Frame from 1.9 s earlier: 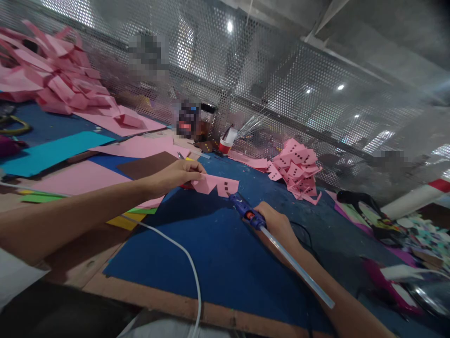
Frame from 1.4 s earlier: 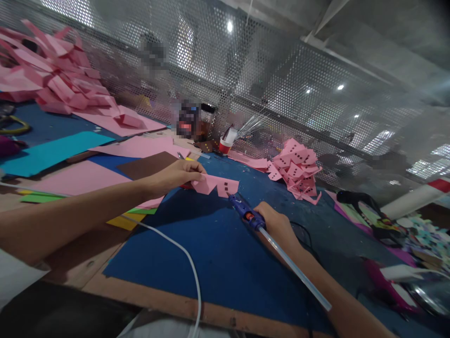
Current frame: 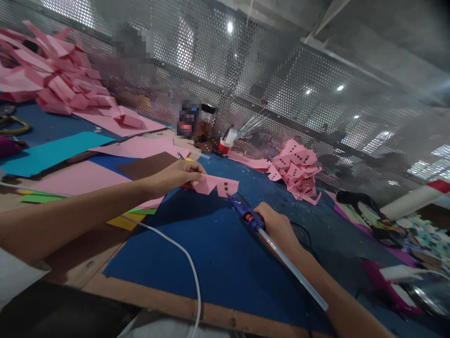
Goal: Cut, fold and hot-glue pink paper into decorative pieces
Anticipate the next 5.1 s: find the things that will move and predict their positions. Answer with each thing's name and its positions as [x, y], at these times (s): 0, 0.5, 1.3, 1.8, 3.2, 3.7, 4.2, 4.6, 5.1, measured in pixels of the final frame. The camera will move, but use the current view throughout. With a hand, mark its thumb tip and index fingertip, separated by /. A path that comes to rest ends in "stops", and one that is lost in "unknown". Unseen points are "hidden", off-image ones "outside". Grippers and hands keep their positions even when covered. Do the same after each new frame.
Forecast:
notched pink paper strip with dark dots: [215, 185] [215, 183] [208, 167] [200, 161] [202, 163] [211, 173] [213, 178] [214, 181] [215, 183]
blue hot glue gun: [247, 214] [253, 209] [259, 194] [241, 191] [240, 189] [260, 202] [251, 208] [248, 212] [246, 213]
left hand: [207, 180]/[206, 179] [207, 178]/[204, 178] [202, 166]/[196, 166] [194, 162]/[189, 161] [195, 162]/[189, 163] [204, 171]/[201, 170] [205, 176]/[202, 174] [206, 177]/[203, 176] [206, 178]/[204, 178]
right hand: [253, 221]/[252, 219] [250, 217]/[254, 218] [251, 204]/[251, 212] [237, 200]/[242, 211] [235, 199]/[240, 209] [250, 211]/[251, 213] [247, 217]/[251, 217] [254, 221]/[248, 214] [255, 222]/[248, 215]

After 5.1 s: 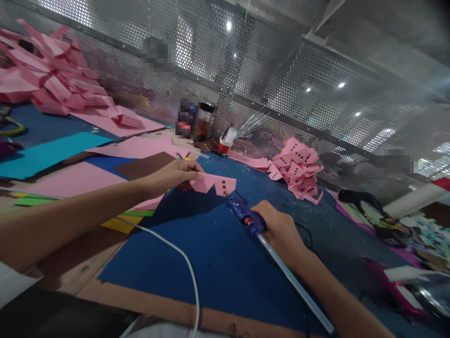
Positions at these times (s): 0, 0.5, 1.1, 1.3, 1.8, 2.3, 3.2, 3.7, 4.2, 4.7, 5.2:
notched pink paper strip with dark dots: [214, 183] [214, 183] [214, 184] [214, 184] [215, 184] [215, 184] [217, 182] [220, 182] [224, 184] [226, 187] [226, 187]
blue hot glue gun: [246, 214] [245, 215] [244, 215] [244, 215] [245, 215] [245, 215] [258, 206] [248, 212] [233, 206] stops
left hand: [205, 178]/[203, 178] [204, 179]/[204, 178] [205, 179]/[203, 179] [205, 179]/[204, 179] [205, 179]/[204, 179] [206, 179]/[204, 179] [208, 178]/[207, 178] [207, 180]/[209, 179] [210, 182]/[207, 182] [210, 182]/[209, 184] [210, 183]/[209, 185]
right hand: [256, 223]/[249, 215] [257, 223]/[249, 215] [256, 224]/[249, 215] [256, 223]/[249, 215] [257, 224]/[249, 215] [257, 224]/[249, 214] [254, 212]/[255, 210] [247, 221]/[246, 214] [235, 218]/[234, 210] stops

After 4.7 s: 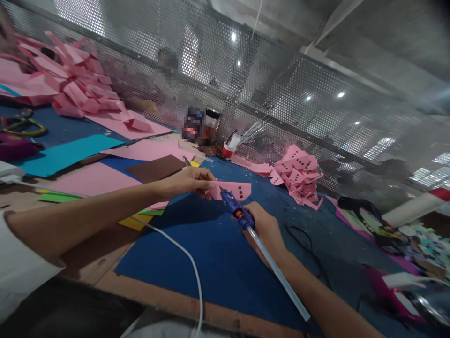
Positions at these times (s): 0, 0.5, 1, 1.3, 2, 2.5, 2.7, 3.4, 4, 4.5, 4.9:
notched pink paper strip with dark dots: [231, 190] [232, 190] [231, 190] [232, 191] [231, 191] [231, 191] [231, 190] [223, 174] [213, 161] stops
blue hot glue gun: [238, 209] [238, 210] [238, 210] [237, 211] [237, 210] [237, 210] [238, 210] [253, 197] [245, 192] [239, 193] [238, 193]
left hand: [217, 185]/[216, 187] [218, 186]/[216, 188] [218, 186]/[216, 188] [218, 186]/[216, 189] [218, 186]/[217, 189] [218, 186]/[217, 189] [218, 186]/[216, 188] [213, 174]/[211, 173] [203, 160]/[200, 163] [200, 158]/[199, 160] [199, 157]/[199, 161]
right hand: [241, 221]/[239, 215] [240, 220]/[240, 215] [241, 220]/[240, 215] [241, 220]/[241, 216] [242, 220]/[242, 217] [243, 220]/[243, 218] [242, 220]/[243, 217] [244, 207]/[246, 209] [240, 200]/[243, 209] [234, 202]/[239, 211] [233, 202]/[239, 210]

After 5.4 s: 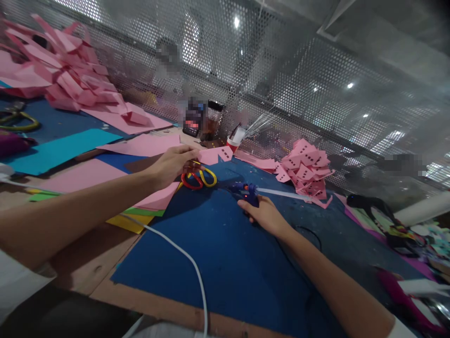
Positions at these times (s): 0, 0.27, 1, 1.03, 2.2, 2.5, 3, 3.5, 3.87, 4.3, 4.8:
notched pink paper strip with dark dots: [216, 154] [216, 157] [233, 179] [233, 179] [238, 184] [238, 184] [237, 188] stops
blue hot glue gun: [245, 192] [252, 192] [257, 207] [257, 207] [252, 206] [249, 209] [250, 214] [247, 218] stops
left hand: [203, 153]/[202, 156] [205, 154]/[203, 157] [218, 171]/[216, 174] [218, 172]/[216, 174] [222, 175]/[220, 177] [222, 176]/[219, 178] [221, 177]/[220, 180] stops
right hand: [240, 200]/[245, 210] [246, 201]/[249, 211] [250, 216]/[254, 218] [250, 216]/[254, 218] [247, 214]/[252, 214] [251, 218]/[250, 212] [259, 218]/[254, 212] stops

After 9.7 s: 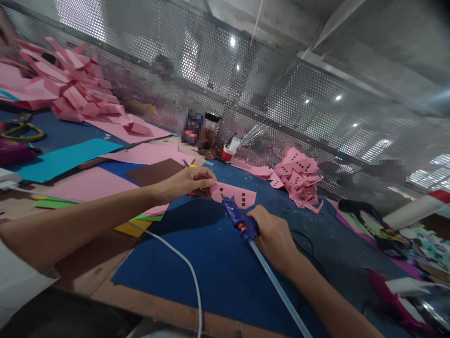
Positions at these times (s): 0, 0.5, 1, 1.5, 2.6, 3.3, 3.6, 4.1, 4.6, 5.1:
notched pink paper strip with dark dots: [233, 193] [233, 193] [234, 193] [233, 193] [232, 191] [230, 186] [226, 179] [217, 169] stops
blue hot glue gun: [242, 220] [241, 221] [241, 220] [242, 220] [244, 217] [253, 205] [256, 201] [248, 199] [239, 200] [237, 200]
left hand: [218, 184]/[215, 187] [218, 183]/[216, 186] [218, 183]/[215, 187] [217, 183]/[214, 186] [217, 182]/[214, 185] [215, 179]/[212, 182] [212, 175]/[208, 176] [204, 167]/[201, 168] stops
right hand: [248, 225]/[247, 220] [248, 225]/[247, 221] [249, 225]/[248, 222] [248, 224]/[249, 223] [251, 225]/[248, 220] [243, 218]/[243, 221] [246, 213]/[246, 220] [242, 209]/[243, 218] [235, 209]/[239, 217] [233, 209]/[239, 217]

